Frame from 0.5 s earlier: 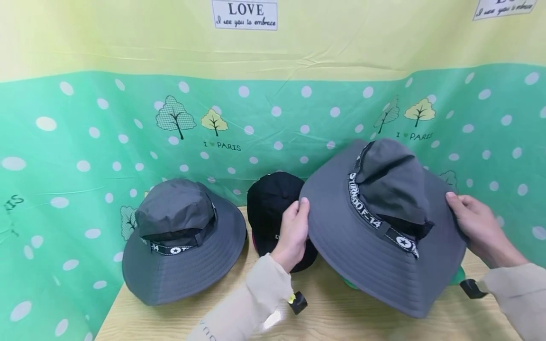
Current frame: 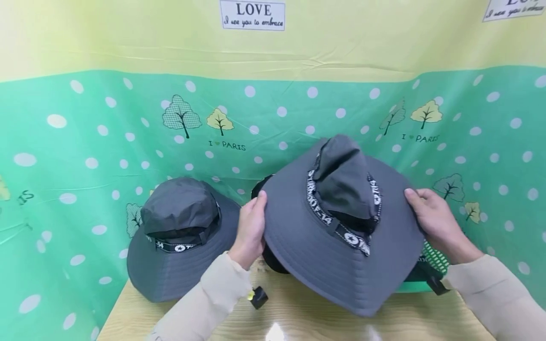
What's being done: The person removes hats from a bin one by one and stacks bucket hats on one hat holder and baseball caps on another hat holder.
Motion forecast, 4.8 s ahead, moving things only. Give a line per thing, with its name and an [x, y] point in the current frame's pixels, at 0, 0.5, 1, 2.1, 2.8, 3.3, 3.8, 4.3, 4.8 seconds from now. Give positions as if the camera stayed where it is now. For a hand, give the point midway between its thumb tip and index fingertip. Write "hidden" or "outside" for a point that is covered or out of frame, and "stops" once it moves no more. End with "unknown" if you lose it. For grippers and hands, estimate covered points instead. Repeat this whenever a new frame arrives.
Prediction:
gray bucket hat with lettered band: [343, 218] [287, 219] [239, 222] [175, 221] [177, 223] [181, 229] [178, 221] [184, 236] [184, 241]
left hand: [265, 197] [204, 204] [157, 211] [99, 227] [110, 223] [121, 225] [117, 226] [131, 239] [133, 246]
right hand: [408, 196] [352, 190] [307, 188] [234, 200] [227, 213] [233, 223] [230, 214] [234, 225] [234, 236]

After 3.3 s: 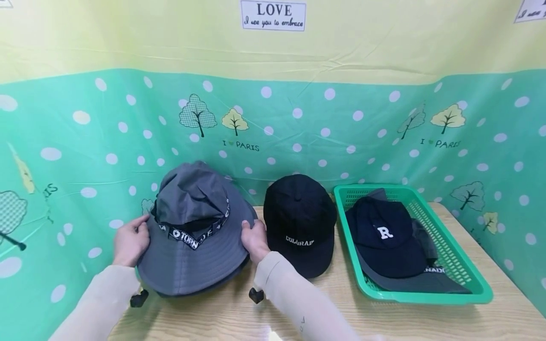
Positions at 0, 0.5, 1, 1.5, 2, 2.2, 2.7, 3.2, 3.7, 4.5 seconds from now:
gray bucket hat with lettered band: [195, 225] [192, 218] [197, 233] [197, 237] stops
left hand: [137, 219] [134, 220] [146, 233] [148, 240] [148, 242] [147, 237] [142, 234] [162, 241] [200, 244] [266, 242]
right hand: [245, 222] [243, 213] [246, 224] [245, 235] [244, 236] [245, 239] [245, 261] [265, 271] [295, 272] [363, 232]

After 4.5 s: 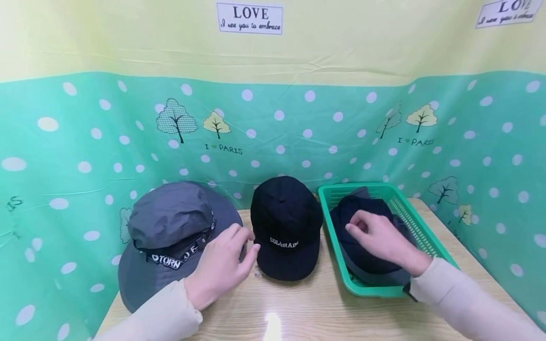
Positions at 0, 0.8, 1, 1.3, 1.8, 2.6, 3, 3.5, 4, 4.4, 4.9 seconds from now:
navy baseball cap with white R: [363, 242] [363, 242] [363, 242] [363, 242] [363, 230] [368, 227] [372, 227] [376, 219] [376, 219] [377, 228] [377, 225]
left hand: [251, 245] [317, 254] [332, 265] [341, 270] [343, 274] [344, 274] [344, 273] [338, 257] [340, 233] [346, 242] [347, 235]
right hand: [347, 230] [373, 214] [373, 216] [370, 213] [375, 212] [383, 203] [389, 203] [399, 194] [406, 188] [408, 203] [422, 223]

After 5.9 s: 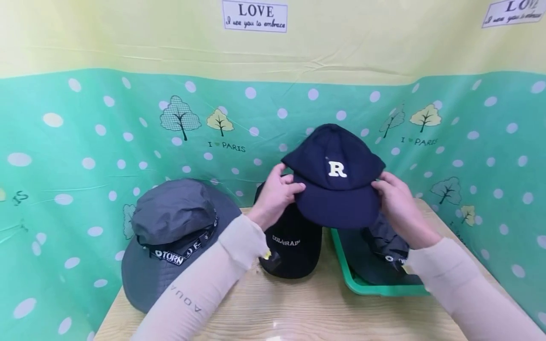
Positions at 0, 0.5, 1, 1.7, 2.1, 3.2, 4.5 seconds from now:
navy baseball cap with white R: [336, 173] [289, 176] [287, 189] [288, 218] [287, 228] stops
left hand: [296, 174] [251, 178] [247, 194] [252, 222] [254, 237] [256, 245] [258, 246]
right hand: [370, 182] [318, 182] [314, 199] [319, 226] [316, 237] [306, 242] [306, 251]

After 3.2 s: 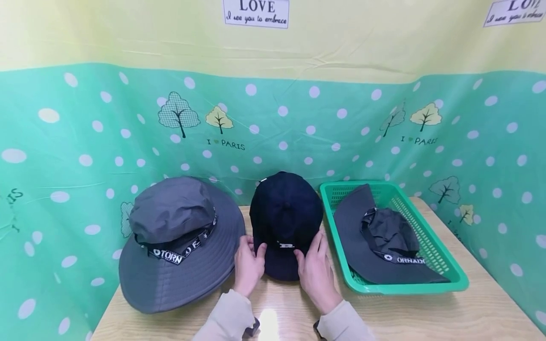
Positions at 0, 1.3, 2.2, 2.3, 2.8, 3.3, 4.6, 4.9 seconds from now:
left hand: [255, 244] [257, 245] [280, 246] [284, 246] [318, 256] [338, 261] [345, 271] [344, 270]
right hand: [306, 241] [306, 251] [328, 245] [335, 243] [363, 227] [361, 226] [352, 268] [351, 264]

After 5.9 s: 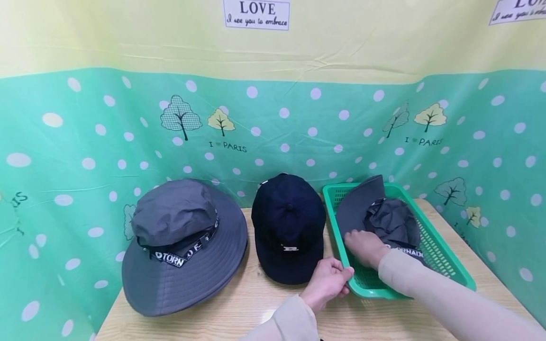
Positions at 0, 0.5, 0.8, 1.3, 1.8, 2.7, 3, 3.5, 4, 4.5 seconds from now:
gray bucket hat with lettered band: [387, 228] [379, 215] [373, 224] [386, 231] [389, 250] [390, 245] [386, 240] [407, 227] [414, 210] [414, 212]
left hand: [348, 273] [349, 273] [348, 272] [346, 251] [349, 231] [349, 239] [353, 237] [356, 233] [342, 239] [343, 239]
right hand: [354, 249] [363, 232] [375, 225] [387, 224] [387, 242] [381, 250] [375, 238] [414, 209] [457, 202] [467, 201]

